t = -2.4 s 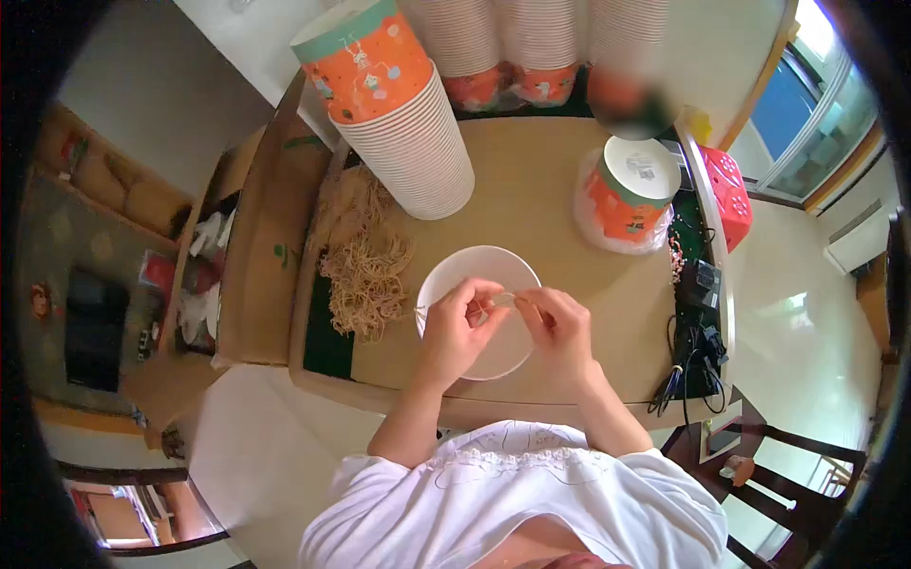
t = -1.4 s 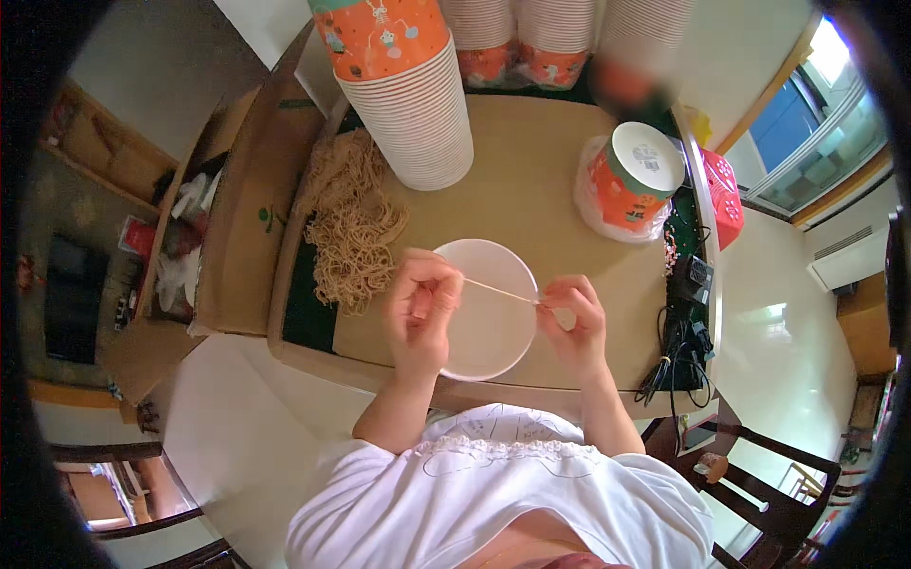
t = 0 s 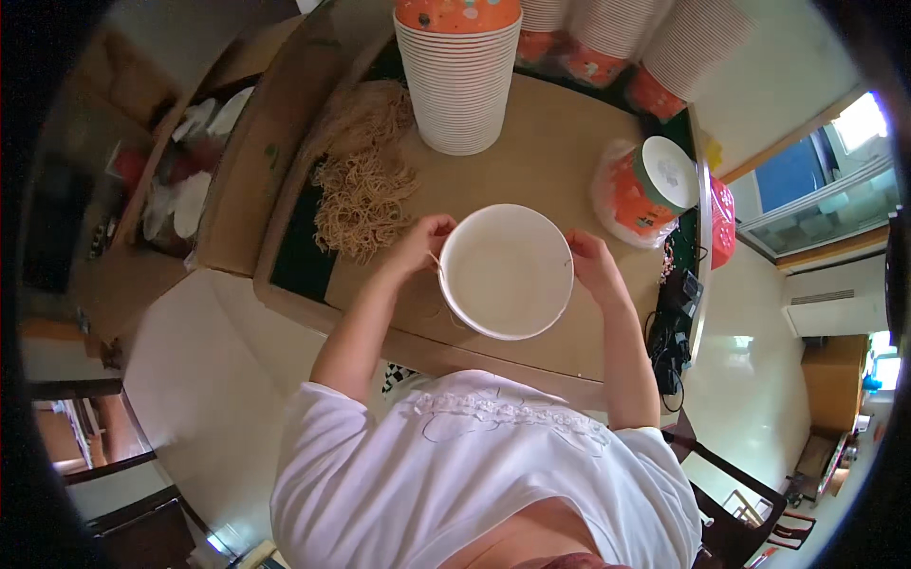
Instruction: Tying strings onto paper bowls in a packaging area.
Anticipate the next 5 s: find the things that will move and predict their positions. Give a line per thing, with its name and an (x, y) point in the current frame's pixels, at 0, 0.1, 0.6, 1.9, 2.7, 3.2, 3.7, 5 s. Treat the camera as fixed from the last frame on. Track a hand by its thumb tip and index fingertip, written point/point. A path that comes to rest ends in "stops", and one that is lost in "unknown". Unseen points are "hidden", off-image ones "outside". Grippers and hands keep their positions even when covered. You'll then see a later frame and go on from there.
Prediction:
orange paper bowl with green base: (507, 272) (507, 275) (621, 185) (659, 180) (640, 188) stops
orange paper bowl with green base: (457, 13) (457, 13) (457, 13) (457, 13) (457, 13) (457, 13) outside hidden
orange paper bowl with green base: hidden hidden hidden hidden hidden hidden (479, 9) (540, 272)
piece of tan twine: (436, 262) (437, 265) (618, 211) hidden hidden hidden hidden hidden
left hand: (456, 231)/(463, 234) (452, 246)/(460, 249) (558, 174)/(565, 135) (597, 219)/(592, 226) (597, 273)/(604, 257) (397, 88)/(389, 76) outside (446, 248)/(449, 232)
right hand: (555, 246)/(553, 247) (557, 255)/(549, 253) (684, 222)/(692, 174) (684, 185)/(684, 166) (667, 186)/(663, 167) (539, 69)/(538, 42) outside (562, 210)/(561, 201)

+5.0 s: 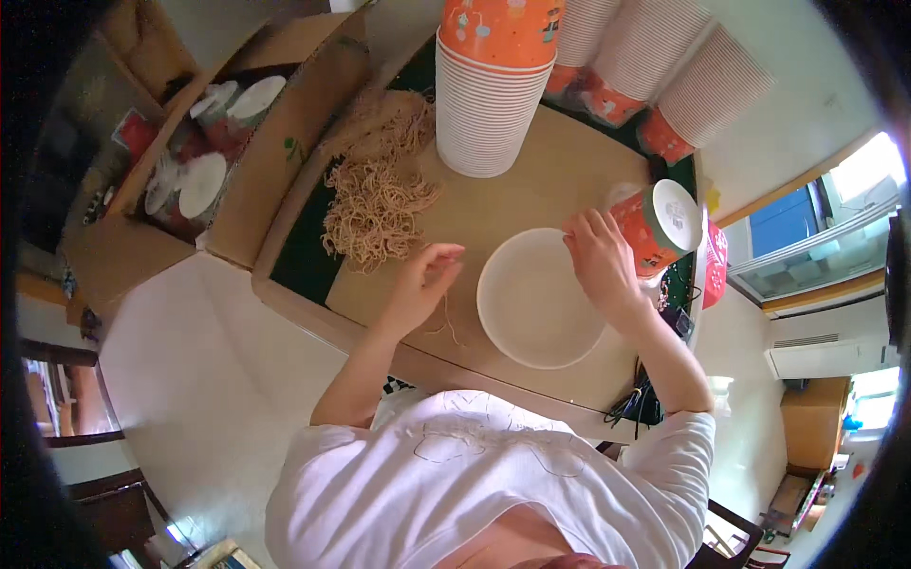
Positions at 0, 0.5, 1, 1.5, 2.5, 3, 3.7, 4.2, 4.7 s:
orange paper bowl with green base: (545, 297) (546, 267) (557, 255) (628, 123) (568, 172) stops
piece of tan twine: (447, 316) (447, 316) (447, 316) (442, 308) (320, 164) (373, 169) (442, 310) (472, 336) (480, 342)
left hand: (455, 265)/(460, 250) (444, 281)/(446, 269) (438, 283)/(437, 272) (428, 292)/(429, 287) outside (397, 106)/(404, 99) (432, 308)/(431, 297) (459, 341)/(467, 319) (428, 325)/(427, 314)
right hand: (572, 239)/(572, 231) (592, 216)/(596, 207) (598, 197)/(601, 185) (703, 123)/(702, 118) (634, 198)/(626, 185) (500, 179)/(490, 147) (456, 343)/(448, 308) (483, 357)/(485, 352) (564, 344)/(568, 348)

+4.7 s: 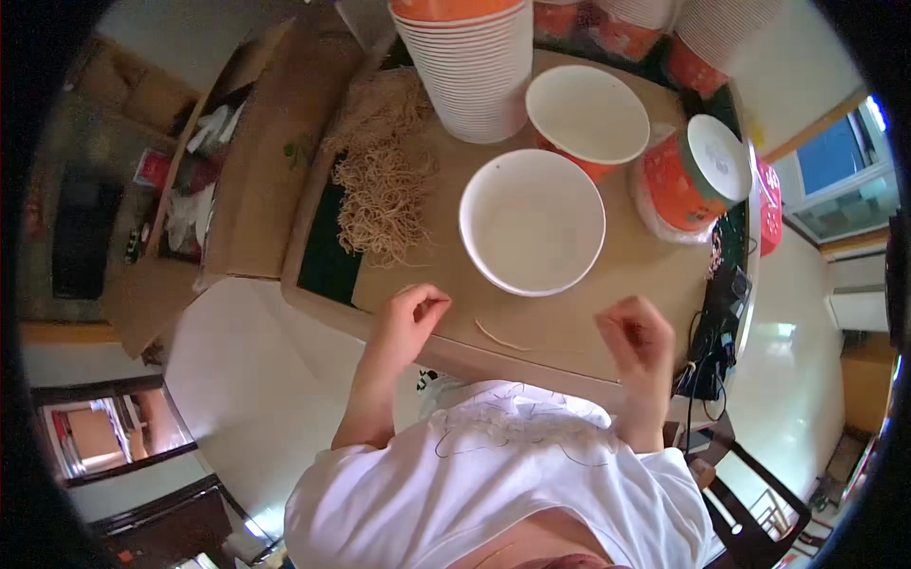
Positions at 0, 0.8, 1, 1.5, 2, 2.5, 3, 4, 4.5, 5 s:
orange paper bowl with green base: (531, 222) (531, 222) (531, 222) (531, 222) (509, 238) (523, 241) (515, 243) (519, 242) stops
piece of tan twine: (498, 339) (601, 328) (607, 328) (554, 341) stops
left hand: (454, 314)/(452, 301) (522, 337)/(517, 345) (519, 333)/(517, 339) (541, 294)/(545, 287) (490, 283)/(492, 257) (542, 311)/(550, 266) (538, 295)/(543, 275) (534, 297)/(538, 270) (531, 294)/(538, 266) (540, 303)/(546, 275)
right hand: (602, 330)/(607, 334) (540, 347)/(542, 341) (538, 340)/(541, 335) (568, 327)/(570, 323) (553, 309)/(562, 303) (559, 309)/(570, 304) (554, 313)/(565, 308) (553, 317)/(563, 314) (549, 321)/(561, 317) (566, 293)/(578, 288)

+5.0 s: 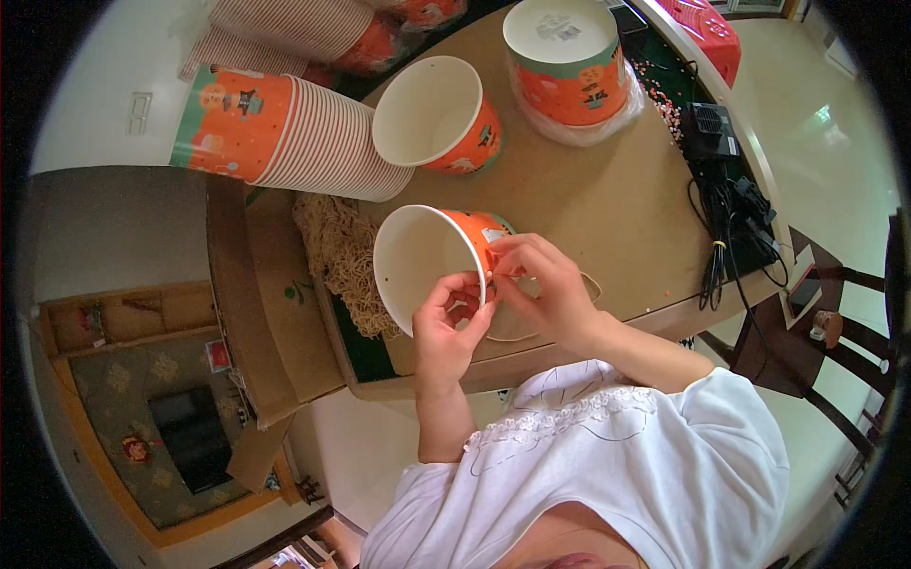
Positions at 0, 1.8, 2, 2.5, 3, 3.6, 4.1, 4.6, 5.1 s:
orange paper bowl with green base: (441, 267) (409, 286) (408, 302) (365, 327) stops
piece of tan twine: (512, 339) (491, 288) (480, 322) (499, 356) (500, 359) (501, 352) (505, 346) (486, 275) (496, 278)
left hand: (491, 303)/(480, 278) (480, 259)/(488, 255) (489, 261)/(502, 261) (495, 258)/(499, 261) (493, 276)/(487, 272) (499, 300)/(506, 278) (506, 289)/(499, 285) (495, 293)/(483, 289) (488, 276)/(499, 283)
right hand: (504, 281)/(508, 271) (499, 363)/(472, 349) (489, 311)/(467, 298) (509, 272)/(497, 253) (514, 270)/(511, 261) (504, 255)/(504, 254) (505, 258)/(501, 258) (504, 272)/(495, 266) (511, 281)/(504, 275)

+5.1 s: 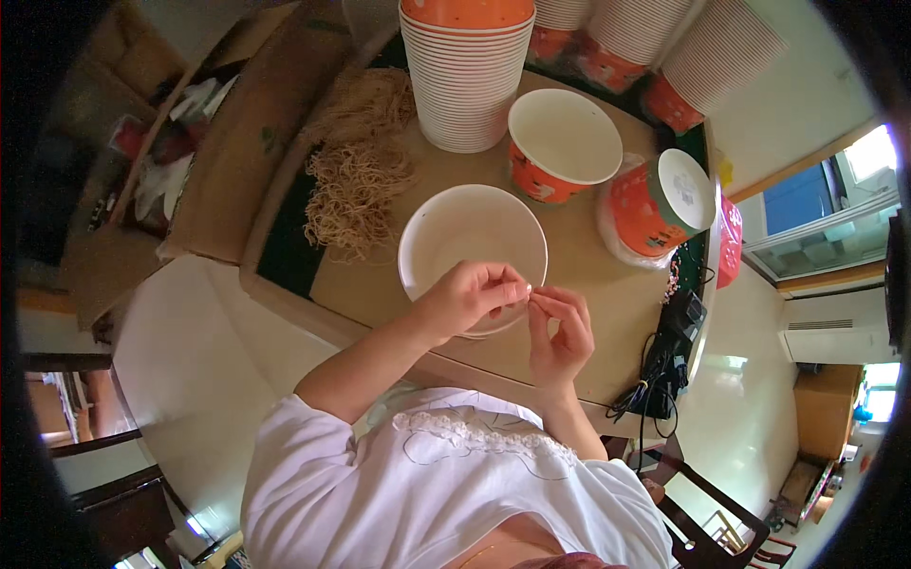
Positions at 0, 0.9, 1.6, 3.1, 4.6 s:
left hand: (524, 291)/(523, 302) (514, 287)/(519, 287) (510, 286)/(517, 278) (501, 273)/(502, 274) (502, 297)/(503, 286)
right hand: (529, 307)/(533, 299) (532, 303)/(530, 283) (525, 293)/(528, 292) (505, 347)/(511, 340) (510, 300)/(514, 294)

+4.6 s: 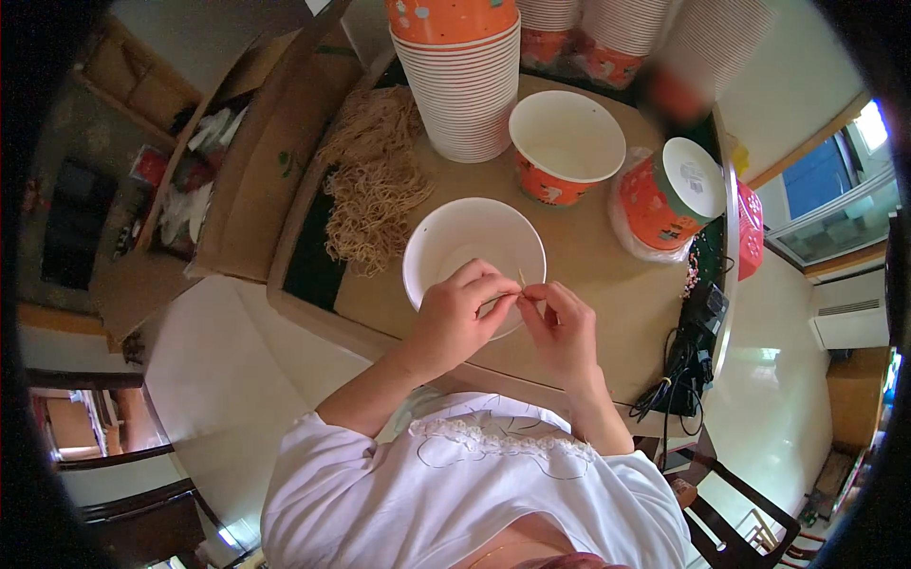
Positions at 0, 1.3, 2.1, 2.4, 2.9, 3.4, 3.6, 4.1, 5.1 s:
left hand: (512, 301)/(512, 289) (505, 295)/(504, 291) (509, 298)/(507, 287) (507, 295)/(509, 288) (510, 297)/(515, 288) (505, 294)/(504, 283) (508, 292)/(509, 281) (509, 277)/(506, 273) (505, 287)/(492, 262)
right hand: (521, 303)/(525, 297) (523, 302)/(529, 297) (520, 298)/(519, 283) (521, 298)/(526, 294) (525, 298)/(528, 294) (516, 299)/(522, 291) (517, 300)/(522, 291) (525, 298)/(525, 295) (533, 318)/(537, 309)

